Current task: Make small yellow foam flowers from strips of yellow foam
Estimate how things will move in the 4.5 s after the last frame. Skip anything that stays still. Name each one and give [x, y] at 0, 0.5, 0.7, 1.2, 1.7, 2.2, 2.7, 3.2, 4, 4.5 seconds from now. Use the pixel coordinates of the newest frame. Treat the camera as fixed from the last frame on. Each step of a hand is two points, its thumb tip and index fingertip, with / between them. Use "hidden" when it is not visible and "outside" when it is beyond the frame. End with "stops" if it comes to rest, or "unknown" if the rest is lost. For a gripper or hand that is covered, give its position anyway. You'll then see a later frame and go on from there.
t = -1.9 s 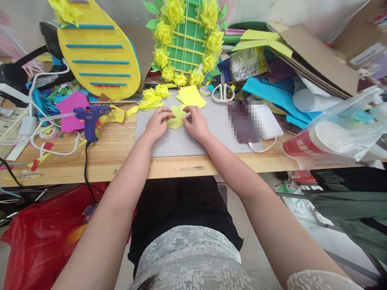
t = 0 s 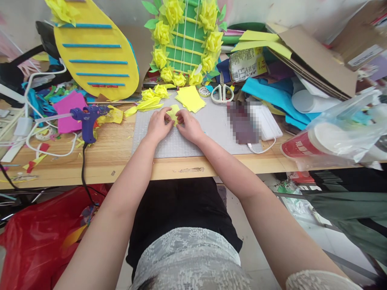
left hand: [172, 122]/[172, 110] [174, 122]/[174, 123] [174, 122]/[174, 123] [176, 126]/[173, 123] [178, 126]/[174, 123] [166, 123]/[173, 123] [164, 121]/[167, 114] [163, 123]/[169, 115] [155, 121]/[163, 111] [161, 123]/[168, 113]

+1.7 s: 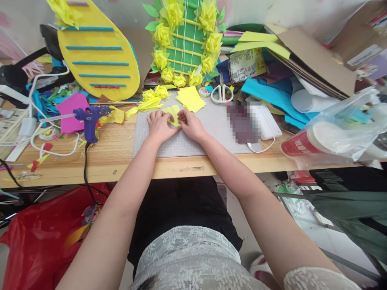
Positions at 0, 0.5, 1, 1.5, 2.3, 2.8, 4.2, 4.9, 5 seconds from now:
left hand: [178, 126]/[174, 123] [166, 123]/[173, 123] [164, 121]/[168, 114] [164, 123]/[169, 115] [156, 121]/[163, 111] [162, 123]/[168, 113] [165, 125]/[169, 122] [169, 123]/[170, 122] [169, 123]/[170, 122]
right hand: [182, 123]/[176, 117] [180, 125]/[174, 120] [183, 125]/[177, 117] [183, 118]/[174, 119] [181, 121]/[175, 117] [175, 121]/[169, 121] stops

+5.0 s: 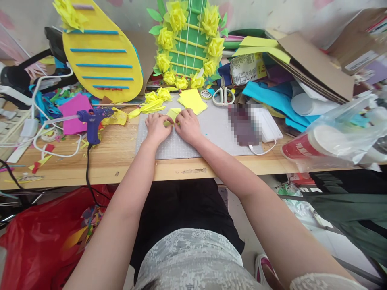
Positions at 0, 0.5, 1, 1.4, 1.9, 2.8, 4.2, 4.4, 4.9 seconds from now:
small yellow foam sheet: [173, 115] [174, 116] [173, 118] [175, 119] [175, 121] [176, 122] [174, 118] stops
left hand: [172, 125]/[172, 124] [175, 125]/[173, 124] [162, 127]/[171, 120] [166, 123]/[170, 121] [167, 124]/[171, 126] [171, 126]/[175, 123] stops
right hand: [175, 122]/[174, 123] [181, 120]/[177, 121] [183, 120]/[176, 121] [183, 125]/[177, 123] [183, 123]/[178, 124] [183, 125]/[176, 122] [177, 127]/[175, 124] stops

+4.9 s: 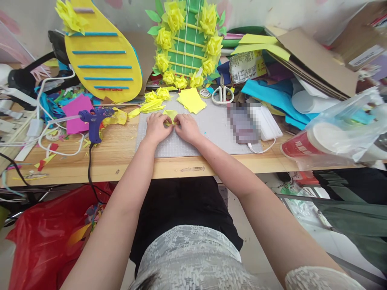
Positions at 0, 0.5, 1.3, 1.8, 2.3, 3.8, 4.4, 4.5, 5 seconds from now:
left hand: [171, 125]/[171, 124] [163, 125]/[171, 124] [174, 127]/[172, 125] [158, 125]/[168, 117] [167, 123]/[170, 121] [166, 120]/[171, 121] [170, 121]/[171, 121] [168, 122]/[171, 121] [164, 123]/[172, 120]

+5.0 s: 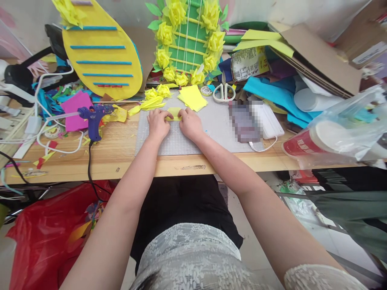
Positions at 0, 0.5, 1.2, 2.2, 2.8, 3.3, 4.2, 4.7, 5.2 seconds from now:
small yellow foam sheet: [174, 114] [174, 114] [178, 118] [176, 122] [174, 117] [170, 113] [179, 116] stops
left hand: [164, 121]/[172, 118] [161, 108]/[166, 102] [174, 114]/[179, 112] [176, 120]/[180, 117] [172, 115]/[180, 108] [167, 113]/[163, 104] [170, 122]/[174, 117] [171, 122]/[175, 117] [172, 120]/[172, 113]
right hand: [184, 119]/[178, 116] [188, 119]/[181, 115] [192, 118]/[185, 114] [195, 117]/[190, 113] [196, 116]/[191, 111] [179, 121]/[176, 115] [189, 118]/[185, 119] [188, 120]/[182, 116] [186, 118]/[185, 114]

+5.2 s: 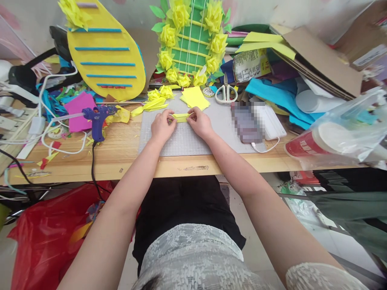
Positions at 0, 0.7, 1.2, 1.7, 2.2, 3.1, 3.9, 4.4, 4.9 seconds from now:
left hand: [174, 121]/[175, 114] [174, 121]/[170, 108] [173, 121]/[170, 110] [174, 120]/[176, 117] [178, 120]/[179, 121] stops
right hand: [188, 119]/[187, 115] [190, 119]/[187, 114] [189, 119]/[187, 118] [189, 118]/[186, 117] [191, 120]/[187, 116] [255, 114]/[248, 107] [265, 128]/[250, 128] [268, 134]/[250, 132] [193, 113]/[191, 111]

